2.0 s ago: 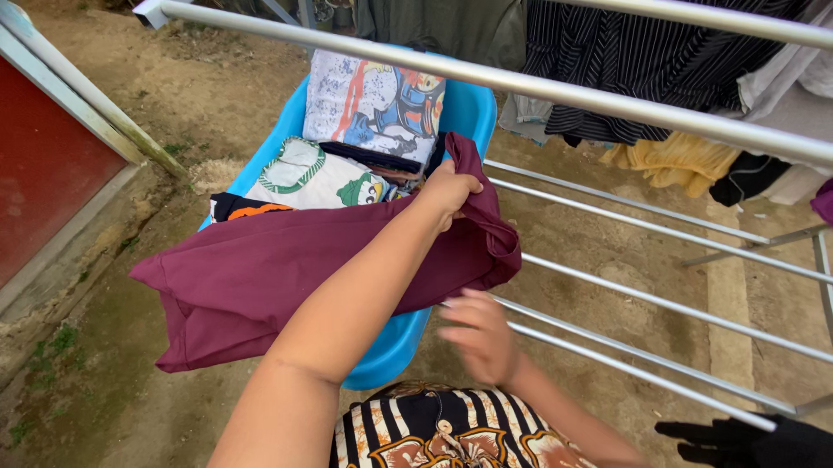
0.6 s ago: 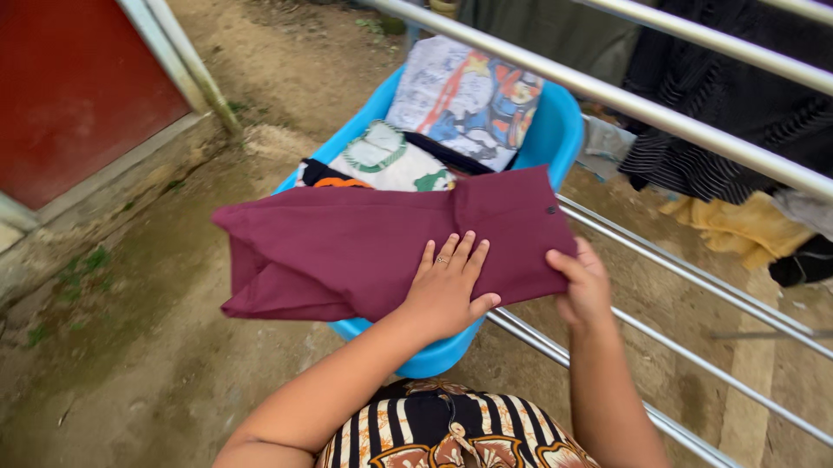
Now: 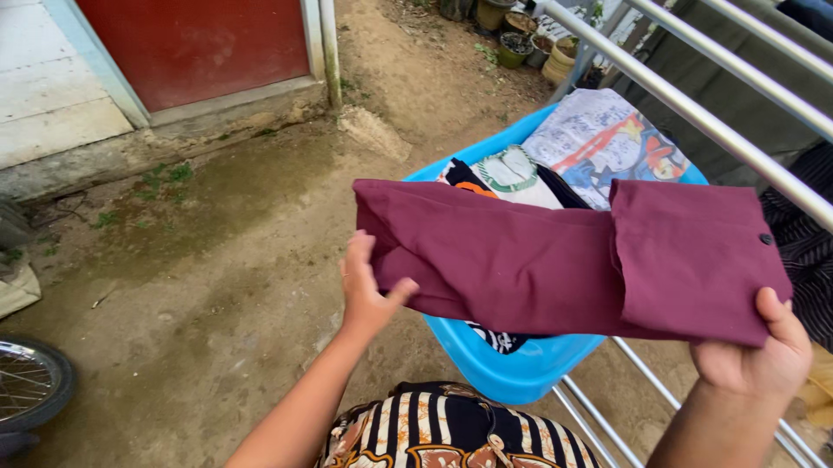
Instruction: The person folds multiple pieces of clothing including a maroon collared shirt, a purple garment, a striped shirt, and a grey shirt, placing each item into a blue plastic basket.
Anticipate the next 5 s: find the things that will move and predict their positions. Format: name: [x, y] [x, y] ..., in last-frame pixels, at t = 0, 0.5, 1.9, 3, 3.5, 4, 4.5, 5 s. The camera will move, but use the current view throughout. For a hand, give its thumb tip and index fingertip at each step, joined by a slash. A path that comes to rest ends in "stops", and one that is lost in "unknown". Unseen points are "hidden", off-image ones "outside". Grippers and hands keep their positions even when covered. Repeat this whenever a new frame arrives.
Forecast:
maroon collared shirt: [566, 260] [553, 260] [571, 297] [495, 251] [487, 254] [486, 261] [500, 269] [435, 346]
left hand: [413, 284]/[368, 237] [363, 219]/[378, 224] [620, 357]/[632, 292] [447, 186]/[470, 176] [444, 188]/[452, 174] [490, 285]/[498, 238] [423, 266]/[413, 252] [276, 333]/[332, 262]
right hand: [770, 293]/[753, 248] [764, 295]/[745, 255] [770, 410]/[768, 371] [518, 340]/[549, 305] [538, 350]/[525, 312] [561, 268]/[552, 262] [545, 295]/[529, 246] outside

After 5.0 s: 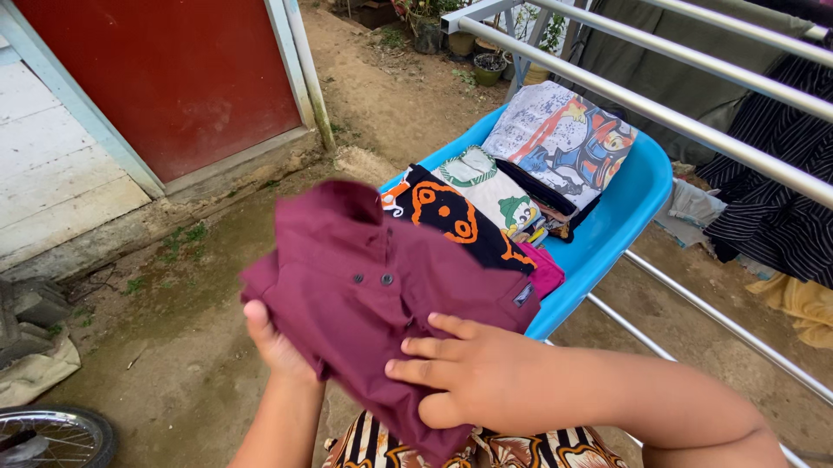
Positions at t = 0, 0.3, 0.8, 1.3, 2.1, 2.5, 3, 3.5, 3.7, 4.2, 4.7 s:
maroon collared shirt: [384, 306] [463, 239] [454, 261] [469, 267] [453, 262] [453, 262] [453, 262] [462, 252] [461, 253] [463, 259] [463, 265]
left hand: [249, 309]/[302, 257] [366, 203]/[391, 184] [408, 223]/[406, 209] [435, 221]/[440, 213] [427, 198]/[415, 185] [434, 211]/[434, 204] [432, 201]/[412, 182] [396, 219]/[375, 238] [395, 218]/[382, 229] [383, 207]/[377, 214] [459, 219]/[433, 208]
right hand: [466, 421]/[450, 411] [463, 350]/[465, 342] [490, 278]/[481, 262] [478, 213]/[473, 205] [441, 266]/[446, 205] [438, 276]/[454, 217] [432, 304]/[427, 247] [433, 375]/[415, 345] [434, 353]/[435, 345] [447, 404]/[440, 399] [498, 327]/[502, 283]

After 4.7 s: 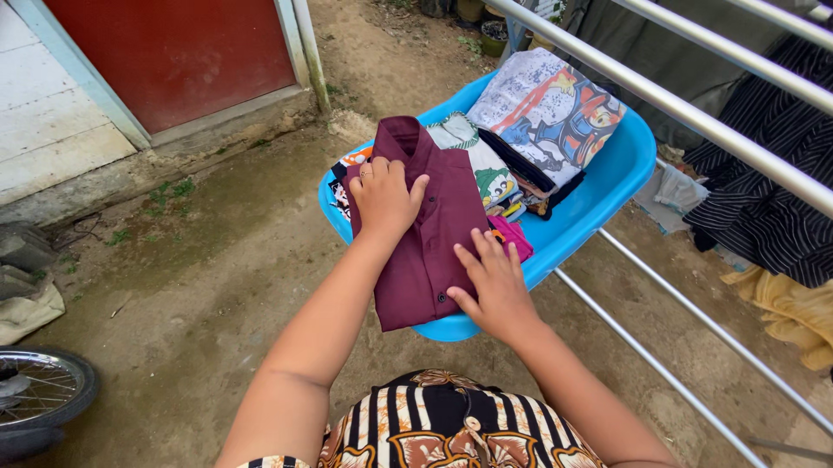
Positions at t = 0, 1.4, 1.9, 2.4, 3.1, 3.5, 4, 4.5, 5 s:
maroon collared shirt: [423, 227] [457, 222] [521, 157] [558, 92] [562, 90] [560, 97] [583, 102] [619, 161] hidden
left hand: [424, 181]/[399, 167] [385, 280]/[431, 258] [438, 142]/[454, 134] [495, 93]/[473, 87] [566, 108]/[568, 88] [568, 111]/[568, 94] [607, 130]/[615, 115] outside outside
right hand: [451, 291]/[459, 247] [499, 246]/[480, 225] [590, 178]/[567, 153] [604, 118]/[609, 111] [540, 149]/[575, 99] [541, 152]/[580, 109] [616, 245]/[661, 198] outside outside

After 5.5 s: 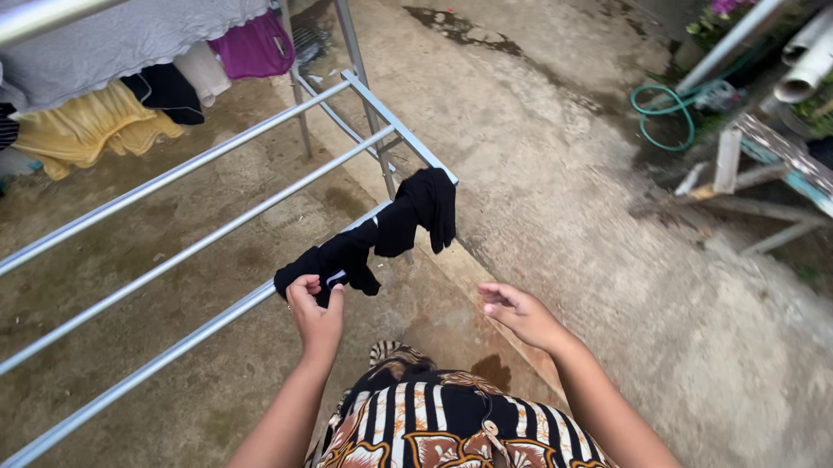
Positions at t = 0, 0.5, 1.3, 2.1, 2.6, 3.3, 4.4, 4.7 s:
purple underwear: [254, 48] [254, 48] [254, 48] [254, 48] [263, 21] outside outside [428, 120]
left hand: [339, 288]/[315, 278] [478, 147]/[464, 127] [442, 71]/[423, 61] [362, 9]/[341, 7] [340, 23]/[315, 29] outside [375, 62]/[370, 64] [421, 208]/[419, 208]
right hand: [487, 309]/[481, 288] [559, 198]/[546, 183] [512, 84]/[493, 83] [353, 49]/[336, 47] [274, 40]/[261, 42] outside outside [417, 47]/[399, 26]

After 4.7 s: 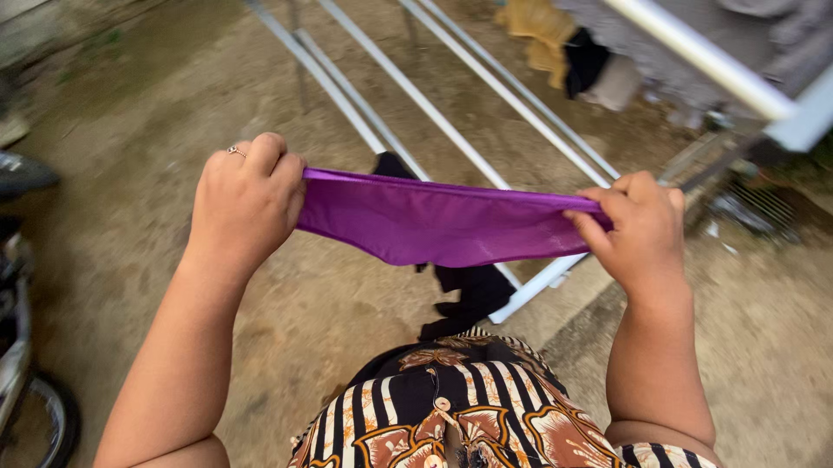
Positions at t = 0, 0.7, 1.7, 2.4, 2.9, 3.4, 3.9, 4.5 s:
purple underwear: [445, 221] [224, 126] outside outside outside outside outside outside
left hand: [307, 186]/[296, 176] [87, 107]/[84, 101] outside outside outside outside outside outside
right hand: [567, 220]/[583, 191] [317, 46]/[312, 39] outside outside outside outside outside outside

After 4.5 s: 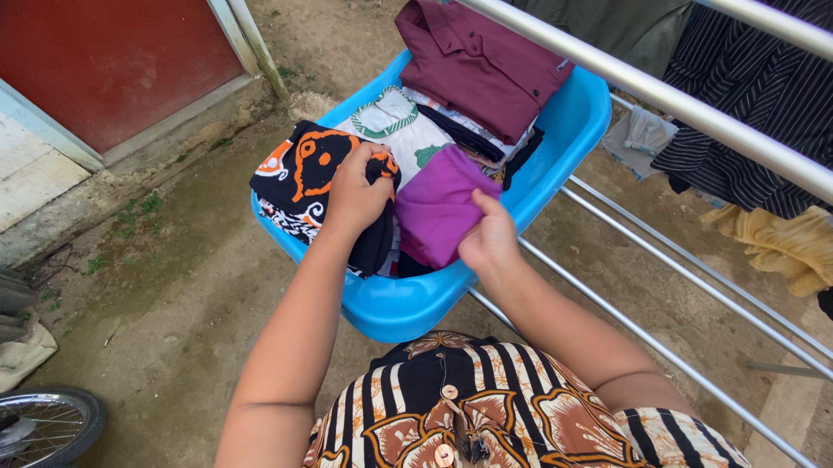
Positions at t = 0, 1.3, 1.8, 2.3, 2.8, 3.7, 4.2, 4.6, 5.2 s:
purple underwear: [442, 205] [459, 228] stops
black pinstriped shirt: [755, 110] [755, 110] [755, 110] [824, 105] outside outside outside outside outside
left hand: [384, 176]/[384, 155] [464, 239]/[469, 193] [569, 354]/[587, 308] [653, 313]/[661, 277] [621, 220]/[615, 219] [537, 306]/[556, 294] [578, 363]/[570, 325] [562, 392]/[532, 326] [525, 343]/[510, 308]
right hand: [480, 192]/[467, 181] [530, 253]/[538, 229] [620, 298]/[637, 279] [726, 188]/[772, 169] [774, 226]/[750, 213] outside unknown

